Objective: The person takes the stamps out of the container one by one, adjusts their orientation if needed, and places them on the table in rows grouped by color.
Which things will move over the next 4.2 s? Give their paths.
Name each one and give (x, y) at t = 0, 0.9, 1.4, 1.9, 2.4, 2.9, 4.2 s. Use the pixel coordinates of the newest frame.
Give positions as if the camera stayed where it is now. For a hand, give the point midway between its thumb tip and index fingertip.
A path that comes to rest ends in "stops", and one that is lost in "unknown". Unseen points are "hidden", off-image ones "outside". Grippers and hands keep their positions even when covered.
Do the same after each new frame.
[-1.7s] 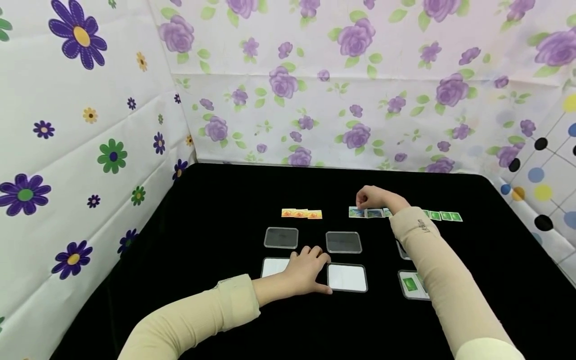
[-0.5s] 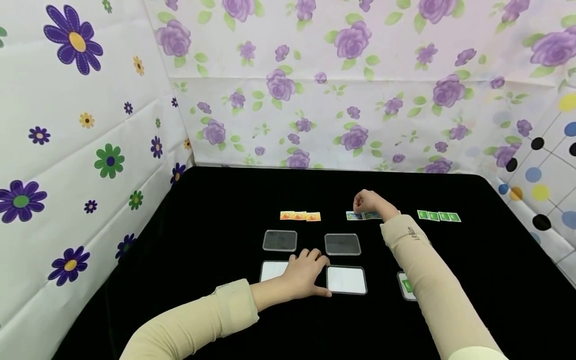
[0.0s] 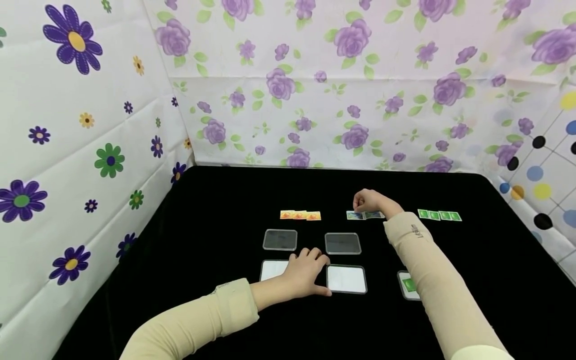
left hand: (326, 275) (327, 276) (335, 276) (354, 276) (375, 275) (391, 279) (401, 281)
right hand: (351, 209) (354, 209) (358, 210) (368, 212) (382, 217) (390, 230) (405, 276)

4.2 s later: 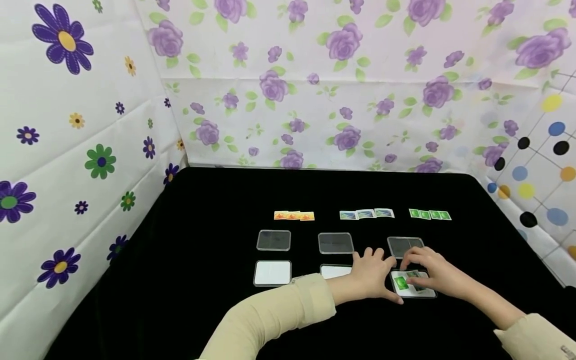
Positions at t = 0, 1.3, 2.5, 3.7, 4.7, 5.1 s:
green stamp: (400, 283) (401, 282) (403, 281) (407, 224) (411, 204) (408, 207)
right hand: (397, 274) (396, 279) (399, 275) (404, 219) (408, 202) (405, 204)

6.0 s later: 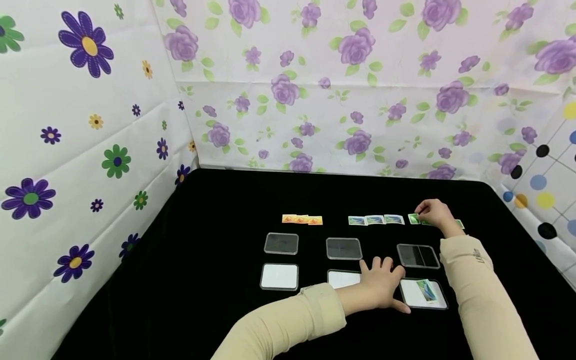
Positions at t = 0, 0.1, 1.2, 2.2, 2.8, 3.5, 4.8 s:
right hand: (411, 214) (411, 214) (412, 216) (423, 221) (428, 229) (427, 241) (419, 276)

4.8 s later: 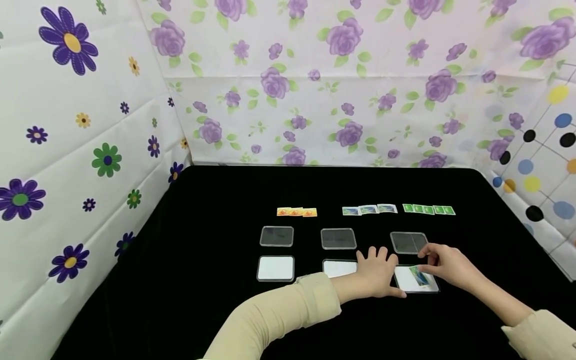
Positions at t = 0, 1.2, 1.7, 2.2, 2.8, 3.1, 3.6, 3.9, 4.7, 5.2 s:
blue landscape stamp: (419, 275) (419, 275) (418, 275) (419, 274) (419, 274) (419, 274) (421, 273) (421, 271) (416, 265) (412, 258)
left hand: (394, 274) (395, 276) (395, 276) (395, 276) (395, 275) (395, 275) (394, 274) (393, 275) (387, 277) (378, 278)
right hand: (411, 263) (411, 271) (412, 270) (412, 269) (412, 269) (411, 266) (412, 263) (412, 261) (405, 257) (401, 251)

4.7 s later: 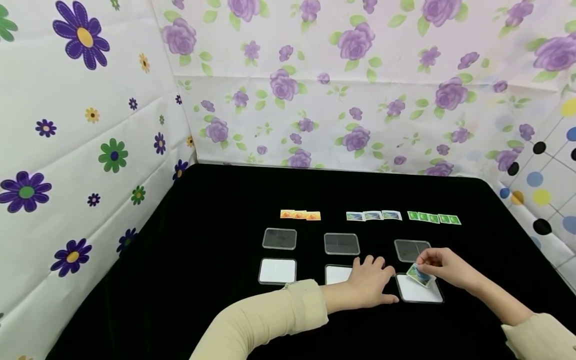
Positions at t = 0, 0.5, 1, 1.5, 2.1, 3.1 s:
blue landscape stamp: (420, 274) (417, 267) (414, 262) (400, 255) (371, 236) hidden
left hand: (391, 284) (381, 285) (364, 278) (344, 275) (317, 267) unknown
right hand: (410, 265) (406, 259) (403, 255) (390, 249) (361, 230) unknown

